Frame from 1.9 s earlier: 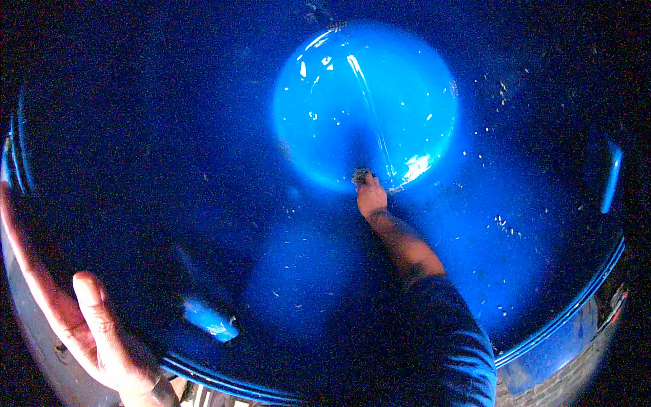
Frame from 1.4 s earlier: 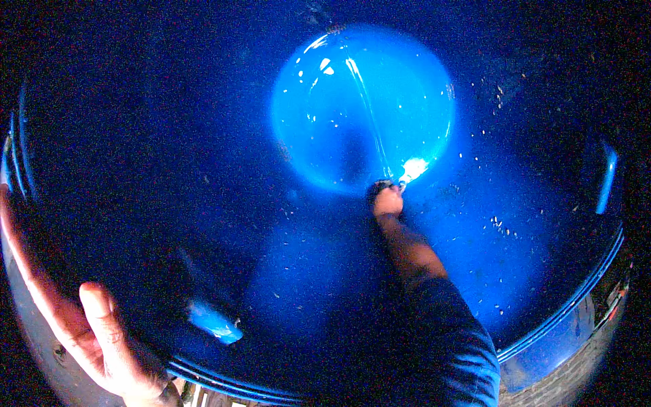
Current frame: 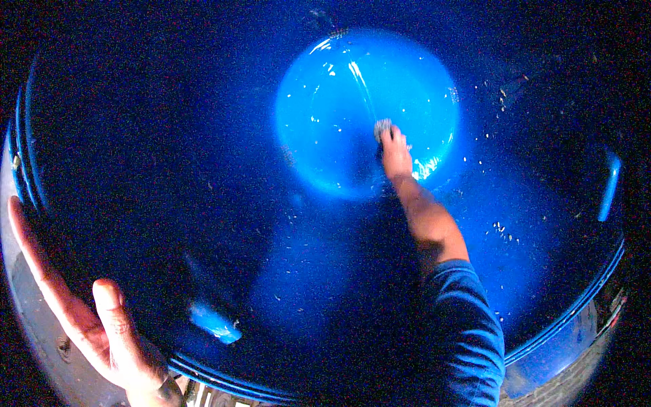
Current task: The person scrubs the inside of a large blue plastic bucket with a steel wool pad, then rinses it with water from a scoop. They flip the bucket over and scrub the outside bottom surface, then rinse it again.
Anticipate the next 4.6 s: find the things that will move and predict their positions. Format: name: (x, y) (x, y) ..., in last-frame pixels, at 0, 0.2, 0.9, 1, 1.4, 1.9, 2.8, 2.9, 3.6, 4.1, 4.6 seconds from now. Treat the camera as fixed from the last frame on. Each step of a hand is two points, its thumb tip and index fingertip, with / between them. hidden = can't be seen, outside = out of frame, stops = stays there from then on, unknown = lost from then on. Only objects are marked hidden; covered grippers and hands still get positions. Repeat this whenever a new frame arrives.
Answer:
large blue plastic bucket: hidden (346, 166) (341, 158) (340, 158) (347, 166) (374, 193) (436, 237) (442, 239) (458, 261) (443, 215) (437, 205)
steel wool pad: (384, 130) (394, 102) (354, 192) (401, 188) (376, 197) (475, 164) (496, 190) (452, 234) (468, 266) (525, 260) (492, 299)
right hand: (389, 146)/(384, 130) (396, 118)/(393, 103) (346, 202)/(351, 198) (398, 197)/(402, 196) (368, 200)/(372, 191) (466, 169)/(468, 153) (470, 206)/(488, 178) (424, 241)/(445, 214) (439, 283)/(464, 253) (491, 281)/(519, 241) (456, 321)/(486, 284)

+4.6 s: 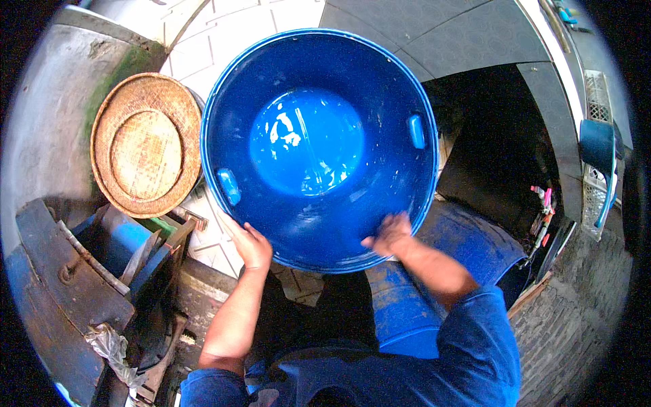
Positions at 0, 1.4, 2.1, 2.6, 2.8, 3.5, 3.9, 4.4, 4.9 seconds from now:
large blue plastic bucket: (319, 151) (314, 149) (281, 135) (278, 134) (283, 146) (285, 145) stops
steel wool pad: (389, 226) (316, 235) (345, 199) (294, 199) (366, 174) (357, 174) (319, 196) (303, 177) (323, 131)
left hand: (245, 225)/(216, 208) (226, 169)/(204, 148) (206, 143)/(196, 119) (187, 126)/(174, 108) (164, 140)/(144, 133) (158, 157)/(151, 138) (153, 155)/(140, 141) (152, 154)/(133, 143) (161, 153)/(144, 140)
right hand: (366, 239)/(384, 220) (289, 241)/(302, 230) (317, 206)/(323, 195) (284, 206)/(287, 202) (361, 181)/(361, 171) (352, 177)/(355, 176) (317, 204)/(319, 205) (304, 182)/(301, 176) (322, 141)/(318, 128)

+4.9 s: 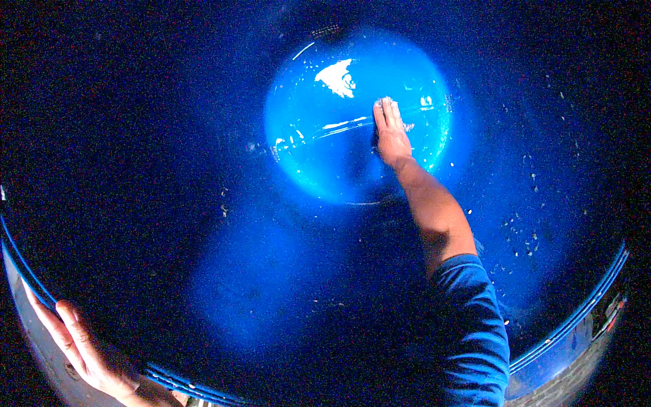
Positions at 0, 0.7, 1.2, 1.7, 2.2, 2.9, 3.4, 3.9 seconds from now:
large blue plastic bucket: (336, 173) (336, 179) (367, 202) (402, 226) (424, 271) (436, 313) (362, 286) (316, 206)
steel wool pad: (388, 112) (313, 201) (452, 183) (398, 253) (258, 295) (339, 304) (432, 210) (287, 194)
left hand: (58, 309)/(30, 283) (67, 303)/(38, 276) (74, 296)/(47, 254) (96, 274)/(71, 222) (96, 261)/(66, 206) (88, 269)/(52, 204) (81, 285)/(48, 217) (62, 301)/(37, 254)
right hand: (385, 128)/(379, 105) (297, 203)/(303, 193) (423, 192)/(443, 171) (368, 271)/(382, 236) (248, 314)/(250, 273) (307, 319)/(319, 284) (380, 226)/(393, 213) (265, 197)/(278, 182)

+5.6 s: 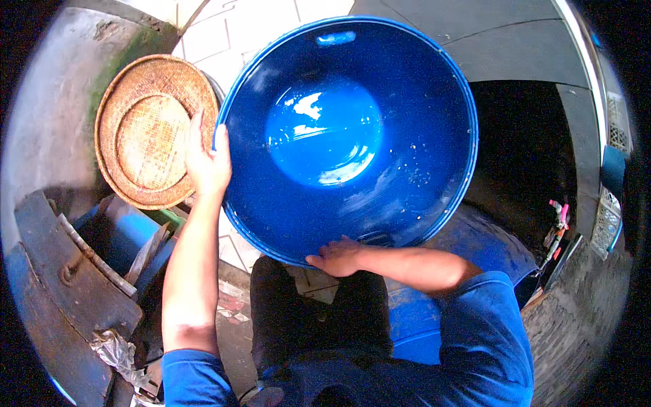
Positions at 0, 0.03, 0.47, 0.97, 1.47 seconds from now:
large blue plastic bucket: (344, 142) (345, 142) (346, 140) (348, 133) (349, 125)
steel wool pad: (339, 247) (344, 249) (426, 223) (405, 218) (318, 219)
left hand: (220, 127)/(200, 109) (219, 131)/(198, 113) (266, 224)/(227, 220) (232, 117)/(204, 100) (250, 112)/(231, 87)
right hand: (311, 258)/(324, 250) (312, 260)/(326, 252) (396, 235)/(407, 226) (378, 231)/(388, 219) (318, 216)/(315, 210)

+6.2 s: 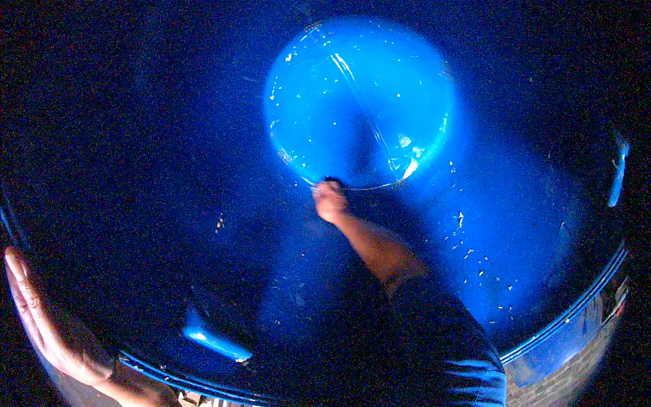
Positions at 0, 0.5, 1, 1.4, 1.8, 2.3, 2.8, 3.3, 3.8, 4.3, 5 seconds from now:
large blue plastic bucket: (336, 163) (346, 172) (404, 220) (424, 244) (435, 275) (437, 278) (433, 229) (451, 203) (499, 239) (459, 221) (359, 155)
steel wool pad: (330, 186) (384, 206) (423, 234) (293, 273) (503, 202) (473, 263) (380, 345) (438, 343) (474, 308) (294, 261) (259, 179)
right hand: (315, 190)/(318, 188) (363, 211)/(373, 209) (395, 251)/(411, 238) (288, 294)/(281, 267) (475, 224)/(495, 193) (442, 284)/(459, 260) (356, 370)/(361, 326) (407, 366)/(420, 326) (437, 336)/(450, 295) (271, 279)/(278, 237) (243, 201)/(255, 160)

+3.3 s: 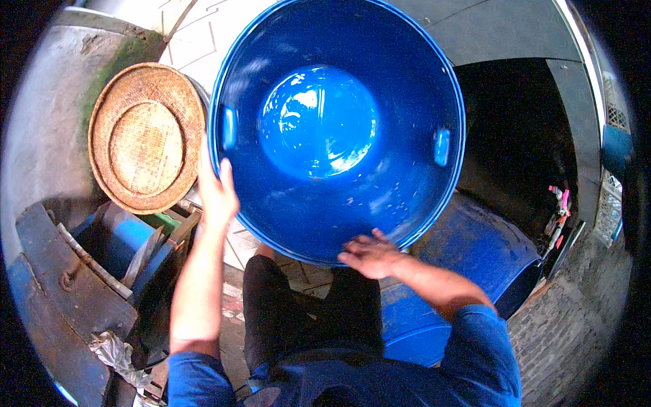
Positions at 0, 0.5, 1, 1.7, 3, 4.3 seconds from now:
large blue plastic bucket: (336, 128) (348, 130) (331, 122) (309, 124) (292, 142) (297, 141)
steel wool pad: (366, 246) (388, 228) (272, 199) (255, 157) (269, 142) (302, 120)
left hand: (225, 159)/(205, 135) (256, 185)/(230, 163) (225, 150)/(208, 130) (209, 170)/(185, 153) (177, 236)/(159, 214) (187, 245)/(168, 216)
right hand: (346, 256)/(353, 243) (364, 242)/(372, 227) (259, 203)/(263, 188) (245, 166)/(253, 147) (269, 150)/(265, 142) (303, 129)/(297, 119)

